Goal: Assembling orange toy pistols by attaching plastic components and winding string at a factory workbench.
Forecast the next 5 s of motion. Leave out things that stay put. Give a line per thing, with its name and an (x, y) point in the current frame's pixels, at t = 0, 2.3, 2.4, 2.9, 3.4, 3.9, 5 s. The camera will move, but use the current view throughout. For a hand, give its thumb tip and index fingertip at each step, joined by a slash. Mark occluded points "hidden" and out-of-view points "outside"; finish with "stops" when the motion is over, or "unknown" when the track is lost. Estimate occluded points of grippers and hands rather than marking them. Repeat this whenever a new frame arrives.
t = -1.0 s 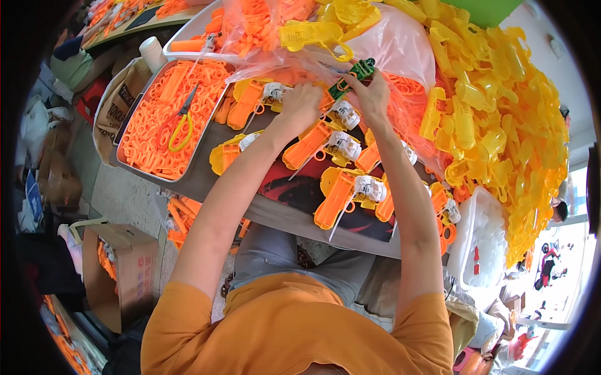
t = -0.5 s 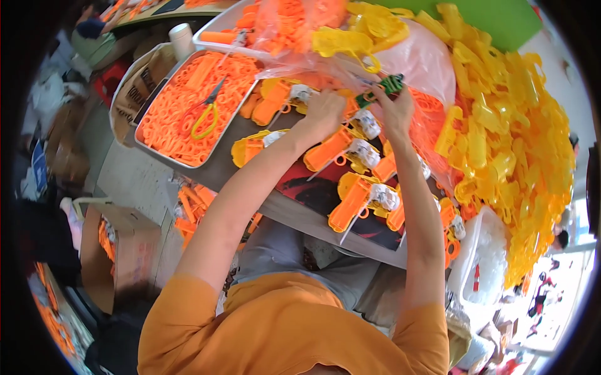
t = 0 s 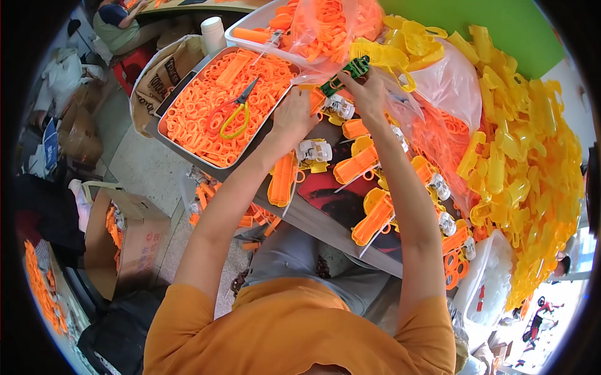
green thread snips: (345, 76) (300, 116) (299, 116) (304, 113) (183, 82) hidden (210, 111)
left hand: (314, 118)/(306, 93) (287, 168)/(276, 141) (287, 167)/(277, 142) (293, 159)/(275, 129) (188, 95)/(181, 82) (233, 98)/(234, 82) (394, 238)/(399, 233)
right hand: (339, 74)/(349, 71) (294, 114)/(305, 106) (294, 114)/(306, 106) (303, 109)/(313, 100) (377, 188)/(376, 169) (495, 284)/(495, 282) (419, 251)/(414, 229)

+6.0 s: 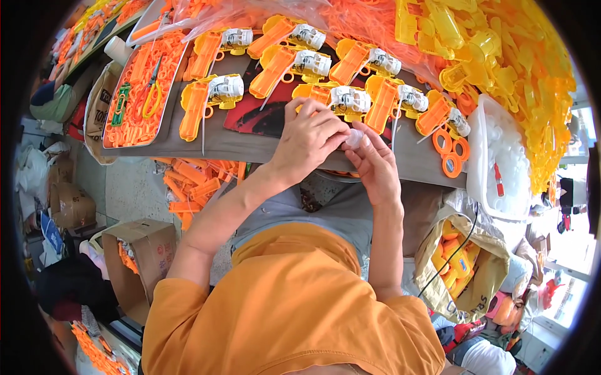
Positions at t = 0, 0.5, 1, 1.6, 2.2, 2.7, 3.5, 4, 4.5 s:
orange and yellow toy pistol: (329, 99) (329, 99) (329, 99) (315, 99) (313, 98) (313, 100) (311, 98) stops
translucent white plastic cap: (353, 139) (338, 142) (332, 125) (320, 130) (340, 118) (342, 120) (339, 119) stops
left hand: (343, 141)/(344, 133) (332, 147)/(343, 130) (330, 134)/(337, 115) (316, 138)/(323, 121) (330, 125)/(341, 115) (329, 124)/(347, 118) (327, 122)/(337, 113) (331, 122)/(339, 113) (313, 130)/(330, 117)
right hand: (364, 138)/(354, 123) (339, 143)/(343, 135) (372, 123)/(378, 118) (336, 105)/(340, 88) (332, 100)/(334, 86) stops

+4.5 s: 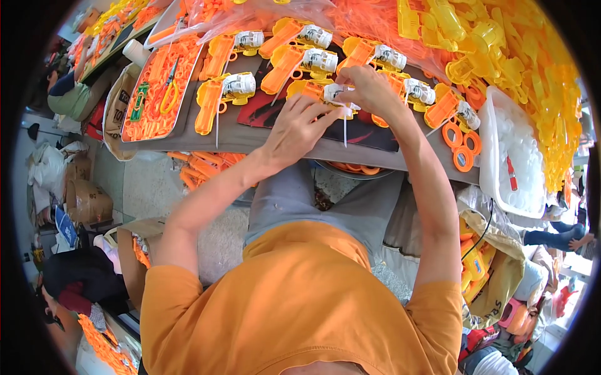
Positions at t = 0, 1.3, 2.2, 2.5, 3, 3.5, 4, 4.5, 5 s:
orange and yellow toy pistol: (319, 93) (355, 99) stops
translucent white plastic cap: (346, 112) (382, 112) stops
translucent white plastic cap: hidden hidden (373, 95) (282, 113) (283, 111) (274, 116) (253, 127) (252, 123) (245, 118)
left hand: (325, 124)/(340, 111) (342, 145)/(355, 119) (221, 140)/(229, 132) (241, 128)/(241, 120) (258, 112)/(256, 106) (263, 119)/(260, 111) (257, 137)/(248, 118) (252, 132)/(248, 111) (245, 127)/(243, 114)
right hand: (340, 98)/(342, 83) (521, 147)/(524, 144) (389, 97)/(382, 95) (292, 107)/(280, 99) (291, 101)/(276, 105) (285, 101)/(270, 112) (257, 128)/(260, 120) (255, 128)/(257, 120) (244, 89)/(249, 78)

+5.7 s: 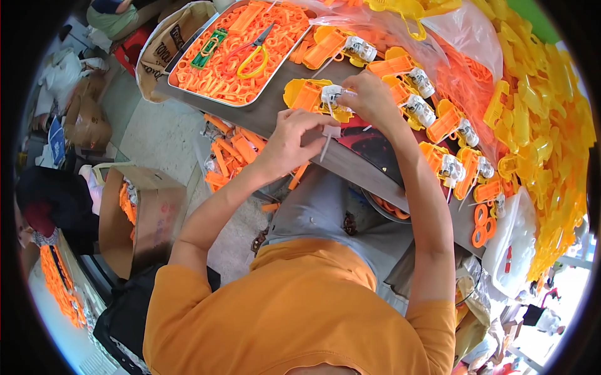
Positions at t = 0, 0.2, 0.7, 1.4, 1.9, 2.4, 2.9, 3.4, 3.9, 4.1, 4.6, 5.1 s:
orange and yellow toy pistol: (406, 99) (406, 99) (406, 99) (406, 99) (406, 99) (406, 99) (392, 102) (412, 110) (403, 118) (390, 113) (396, 113) (397, 126)
translucent white plastic cap: (332, 131) (338, 123) (344, 118) (344, 119) (340, 117) (339, 110) stops
left hand: (325, 141)/(335, 127) (330, 129)/(338, 115) (331, 121)/(341, 114) (330, 124)/(346, 119) (316, 121)/(326, 108) (311, 128)/(320, 109) (350, 132)/(371, 128) (359, 131)/(370, 130) (346, 139)/(354, 138) (337, 135)/(344, 134) (338, 130)/(351, 129) (344, 149)/(353, 147)
right hand: (339, 100)/(346, 89) (338, 99)/(344, 87) (337, 101)/(341, 89) (341, 98)/(342, 88) (335, 104)/(339, 90) (342, 99)/(349, 88) (401, 118)/(397, 102) (519, 229)/(522, 223) (521, 233)/(523, 234) (521, 202)/(522, 199) (374, 142)/(378, 125) (433, 168)/(428, 148)

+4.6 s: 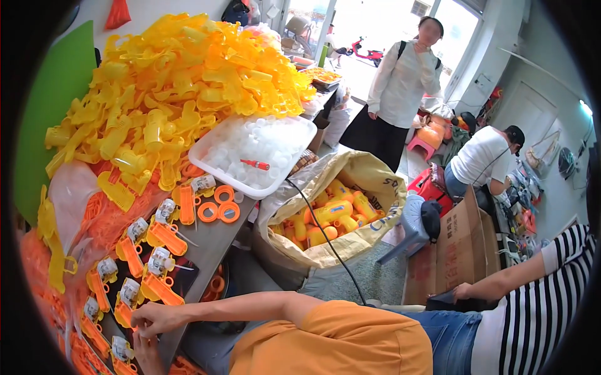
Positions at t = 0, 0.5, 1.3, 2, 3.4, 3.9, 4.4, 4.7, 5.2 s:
orange and yellow toy pistol: (127, 304) (133, 310) (129, 306) (132, 308) (135, 314) (134, 309) (130, 318) (133, 319) (130, 313)
translucent white plastic cap: hidden (150, 296) (150, 259) (187, 280) (271, 151) (140, 256) (141, 279) (139, 286) (148, 314)
left hand: (150, 342)/(148, 333) (161, 343)/(158, 338) (143, 317)/(137, 313) (144, 320)/(144, 318) (146, 329)/(144, 329) (138, 313)/(134, 312) (133, 294)/(128, 295) (136, 297)/(131, 297) (159, 319)/(141, 310)
right hand: (144, 333)/(135, 323) (150, 297)/(141, 291) (155, 259)/(136, 249) (203, 271)/(162, 267) (139, 194)/(102, 108) (142, 245)/(130, 246) (139, 270)/(134, 271) (140, 276)/(133, 277) (149, 320)/(142, 308)

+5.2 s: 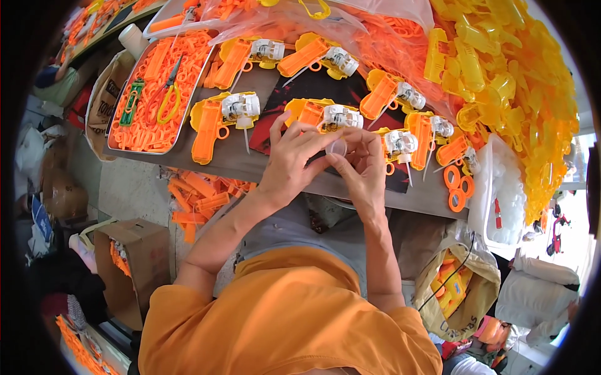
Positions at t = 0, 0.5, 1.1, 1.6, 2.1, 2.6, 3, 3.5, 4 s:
orange and yellow toy pistol: (317, 115) (317, 115) (317, 115) (310, 115) (306, 110) (304, 111) (305, 111) (308, 115) (308, 115)
translucent white plastic cap: (336, 147) (334, 151) (323, 141) (320, 139) (331, 133) stops
left hand: (331, 161)/(336, 135) (327, 157)/(336, 139) (321, 149)/(326, 132) (317, 150)/(320, 137) (322, 137)/(331, 129) (320, 139)/(336, 131) (316, 136)/(329, 126) (311, 138)/(312, 114) (313, 136)/(318, 118)
right hand: (332, 153)/(342, 138) (333, 155)/(337, 149) (357, 157)/(362, 147) (333, 115)/(340, 101) (327, 110)/(330, 96) (325, 113)/(327, 100) (322, 114)/(326, 100) (334, 120)/(349, 109) (327, 161)/(331, 154)

